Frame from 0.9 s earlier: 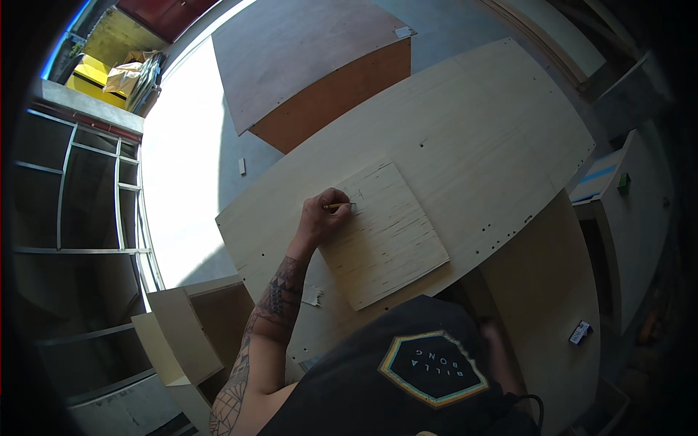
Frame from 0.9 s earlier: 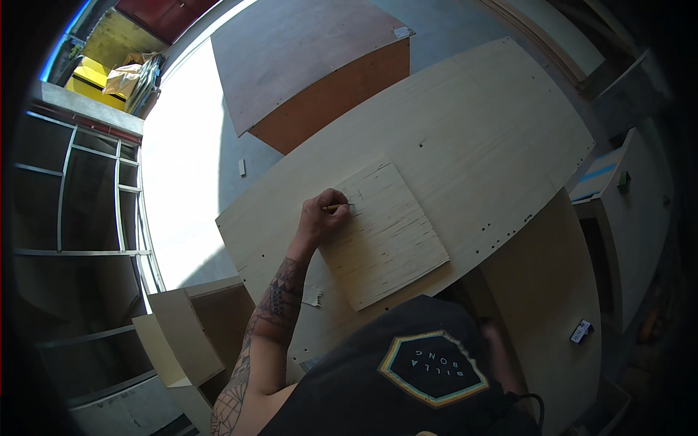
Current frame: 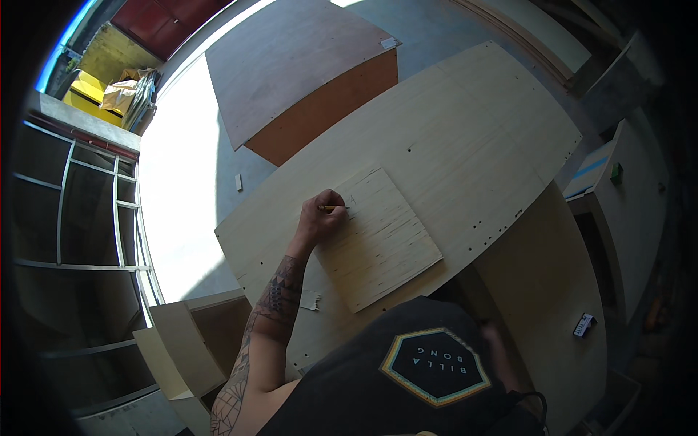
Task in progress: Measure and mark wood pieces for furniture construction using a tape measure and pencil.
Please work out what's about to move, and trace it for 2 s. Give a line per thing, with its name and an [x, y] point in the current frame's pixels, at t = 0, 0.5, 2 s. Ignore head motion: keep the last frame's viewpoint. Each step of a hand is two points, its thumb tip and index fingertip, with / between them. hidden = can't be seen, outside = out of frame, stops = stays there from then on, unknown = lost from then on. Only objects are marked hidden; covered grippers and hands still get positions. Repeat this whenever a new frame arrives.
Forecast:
small plywood panel: [376, 239] [376, 239] [415, 277]
left hand: [342, 207]/[341, 206] [349, 204]/[348, 203] [377, 260]/[366, 226]
right hand: [474, 321]/[479, 323] [472, 321]/[477, 322] [428, 329]/[421, 315]

